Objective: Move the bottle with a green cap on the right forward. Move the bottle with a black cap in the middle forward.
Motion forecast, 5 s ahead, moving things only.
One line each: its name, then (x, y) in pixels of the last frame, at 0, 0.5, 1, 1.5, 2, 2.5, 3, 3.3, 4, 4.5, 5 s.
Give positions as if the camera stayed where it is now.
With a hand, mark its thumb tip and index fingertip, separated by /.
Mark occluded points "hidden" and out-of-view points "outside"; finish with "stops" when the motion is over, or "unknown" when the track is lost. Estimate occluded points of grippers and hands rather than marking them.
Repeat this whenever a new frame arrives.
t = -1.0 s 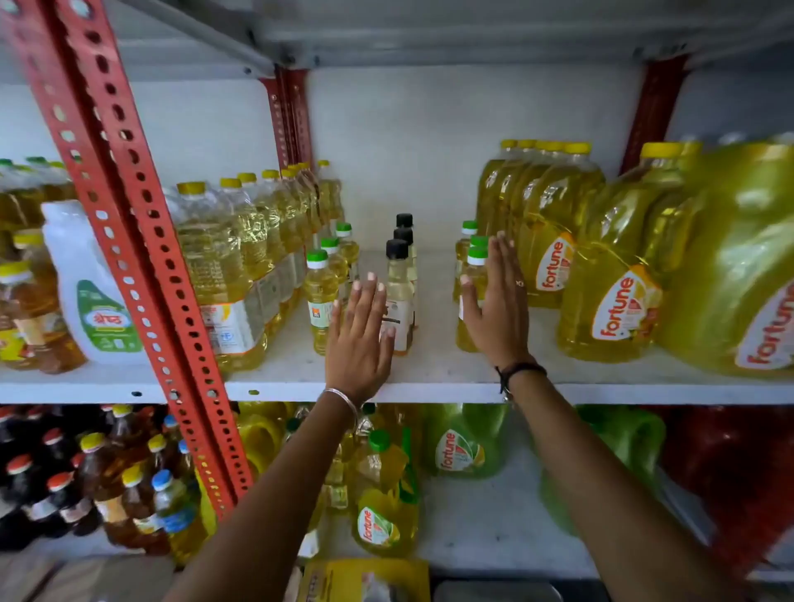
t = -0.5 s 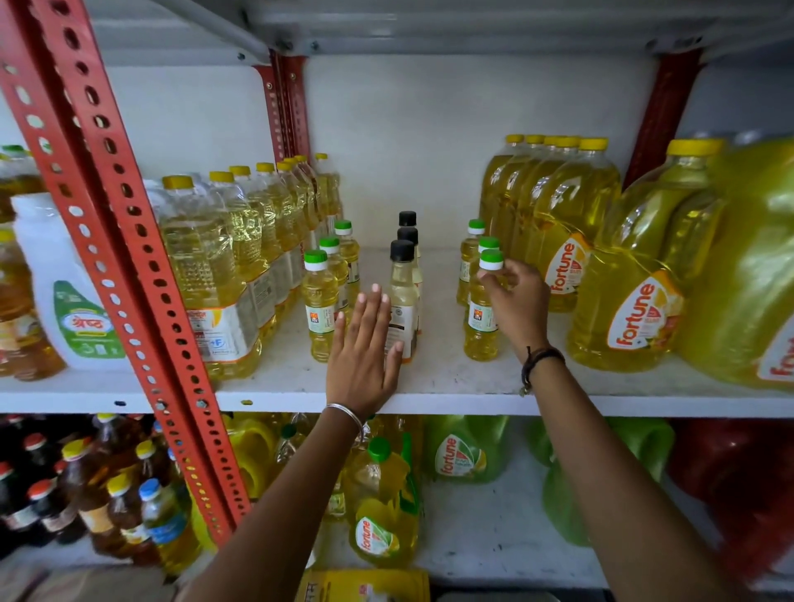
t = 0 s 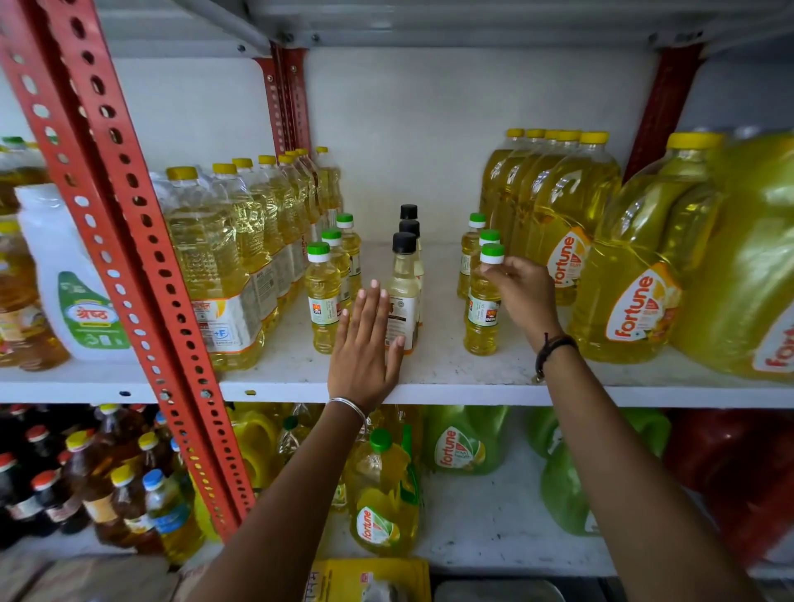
small oil bottle with green cap: (484, 302) (488, 301) (498, 316) (507, 323) stops
small oil bottle with black cap: (403, 294) (403, 294) (403, 294) (403, 294) (403, 294) (403, 294) (402, 296) (407, 298) (408, 298) (408, 306) (410, 318)
left hand: (397, 332)/(379, 289) (396, 333)/(379, 290) (398, 333)/(381, 292) (398, 333)/(381, 292) (397, 334)/(381, 293) (346, 338)/(329, 295) (351, 345)/(336, 300) stops
right hand: (480, 266)/(482, 262) (484, 266)/(492, 255) (495, 277)/(500, 262) (504, 284)/(506, 268) (504, 287)/(513, 271) (443, 261)/(451, 244) (396, 271)/(407, 260) (393, 271)/(416, 261) (398, 254)/(409, 241) (400, 259)/(409, 245) (402, 269)/(411, 252)

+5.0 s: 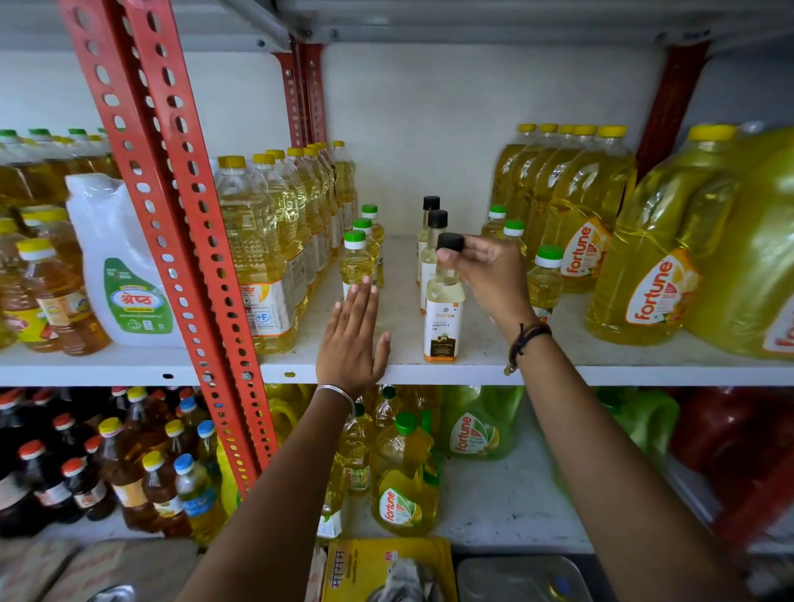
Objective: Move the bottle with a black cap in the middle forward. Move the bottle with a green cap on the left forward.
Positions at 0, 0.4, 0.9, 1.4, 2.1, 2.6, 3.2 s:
small oil bottle with green cap: (357, 281) (357, 281) (357, 281) (355, 286) (355, 289) (354, 297) (348, 306)
left hand: (387, 329)/(372, 288) (385, 329)/(371, 288) (318, 326)/(302, 286) (320, 333)/(305, 290) stops
right hand: (440, 254)/(447, 239) (439, 260)/(448, 239) (388, 263)/(397, 243) (348, 254)/(354, 239) (343, 248)/(357, 240) (346, 257)/(356, 244) (340, 262)/(347, 248)

